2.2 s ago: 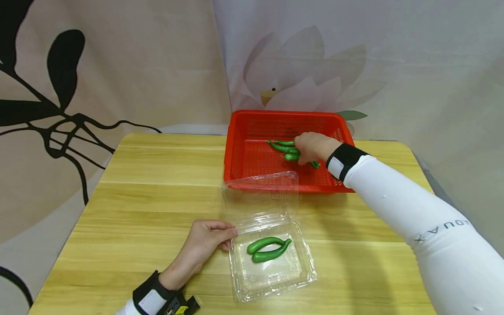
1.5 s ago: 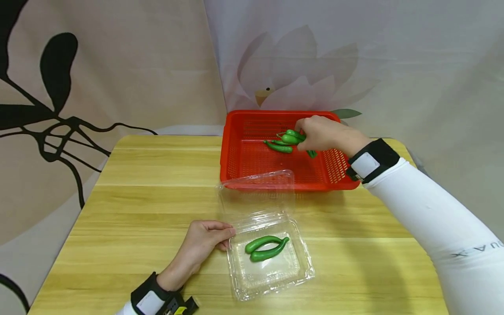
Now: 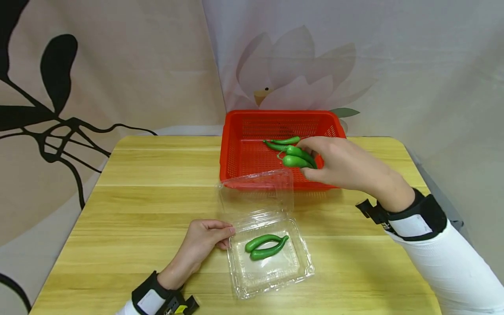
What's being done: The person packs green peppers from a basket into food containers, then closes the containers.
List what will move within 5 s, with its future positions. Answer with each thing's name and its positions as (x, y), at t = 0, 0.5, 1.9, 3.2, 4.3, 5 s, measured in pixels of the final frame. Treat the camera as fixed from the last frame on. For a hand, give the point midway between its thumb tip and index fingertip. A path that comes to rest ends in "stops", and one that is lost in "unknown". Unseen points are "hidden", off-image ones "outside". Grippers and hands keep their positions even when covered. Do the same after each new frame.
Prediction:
pair of green peppers: (298, 157) (293, 186) (270, 262) (270, 266) (276, 263) (276, 263)
right hand: (298, 164) (291, 189) (276, 261) (276, 259) (275, 188) (280, 132)

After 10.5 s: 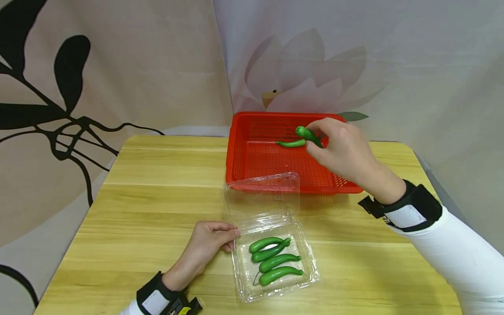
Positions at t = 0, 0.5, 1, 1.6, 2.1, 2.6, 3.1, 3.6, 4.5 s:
green pepper: (310, 136) (307, 161) (295, 194) (273, 237) (268, 249) (268, 248) (274, 247) stops
right hand: (304, 139) (300, 162) (286, 195) (271, 235) (269, 249) (271, 248) (270, 244) (275, 215) (289, 120)

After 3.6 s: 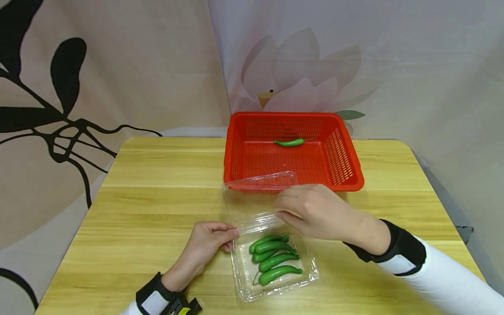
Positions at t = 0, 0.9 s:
right hand: (272, 214) (285, 120)

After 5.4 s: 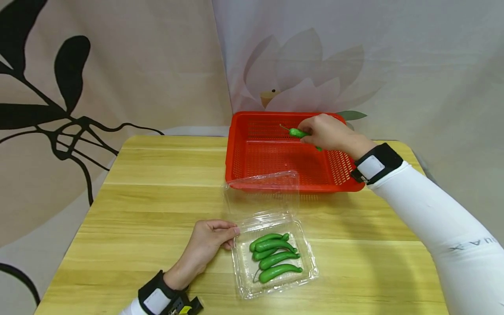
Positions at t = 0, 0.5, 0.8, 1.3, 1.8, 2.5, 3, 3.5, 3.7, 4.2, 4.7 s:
green pepper with thin stem: (302, 135) (309, 133) (308, 142) (306, 166) (296, 206) (281, 247) (278, 252) (291, 249) stops
right hand: (297, 140) (303, 139) (304, 148) (301, 174) (286, 211) (275, 249) (274, 253) (273, 244) (273, 241) (282, 234) (295, 217)

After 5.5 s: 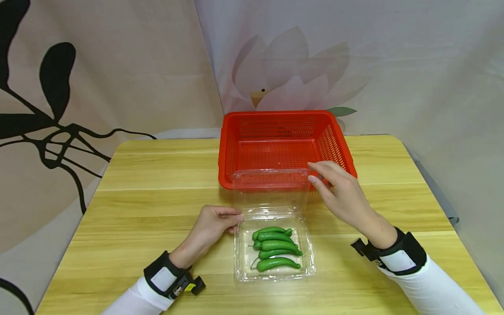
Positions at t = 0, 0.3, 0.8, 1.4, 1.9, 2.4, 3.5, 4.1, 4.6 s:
left hand: (239, 216) (240, 215) (240, 215) (239, 216) (228, 220) (234, 244) (241, 250) stops
right hand: (306, 173) (305, 175) (308, 187) (313, 210) (319, 242) (318, 262) (323, 246) (315, 255) (315, 259)

